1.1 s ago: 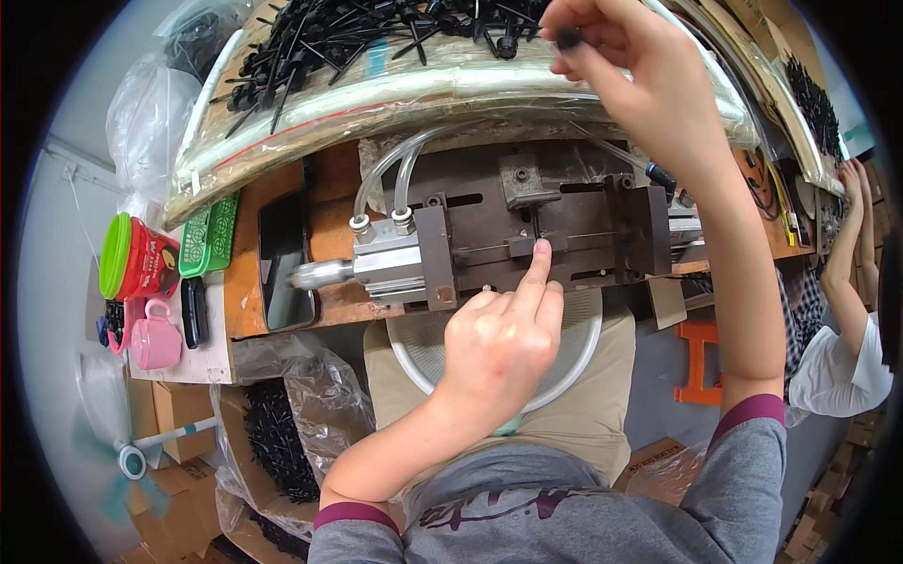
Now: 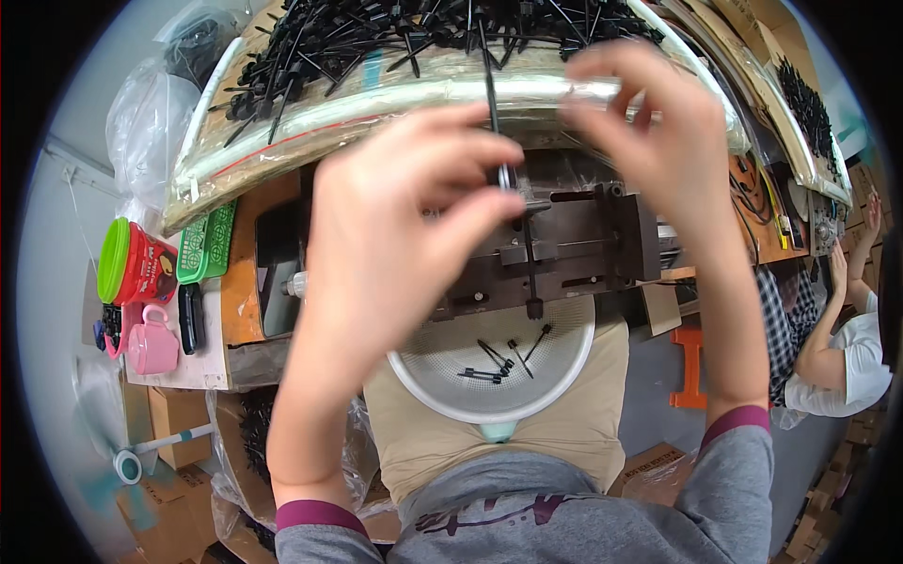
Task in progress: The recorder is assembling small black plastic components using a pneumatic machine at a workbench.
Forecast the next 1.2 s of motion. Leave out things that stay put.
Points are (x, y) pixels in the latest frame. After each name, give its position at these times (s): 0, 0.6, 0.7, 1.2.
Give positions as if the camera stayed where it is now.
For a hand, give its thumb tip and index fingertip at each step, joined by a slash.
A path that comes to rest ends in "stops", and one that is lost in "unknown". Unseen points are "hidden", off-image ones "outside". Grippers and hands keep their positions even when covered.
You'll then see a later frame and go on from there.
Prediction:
black plastic rod with block head: (529, 257) (526, 238) (532, 236) (542, 234)
black plastic rod with block head: hidden (529, 30) (578, 42) (634, 146)
left hand: (495, 202)/(495, 161) (531, 327)/(530, 300) (542, 329)/(538, 297) (530, 274)/(533, 207)
right hand: (581, 111)/(581, 82) (539, 33)/(515, 21) (568, 46)/(544, 27) (671, 140)/(627, 110)

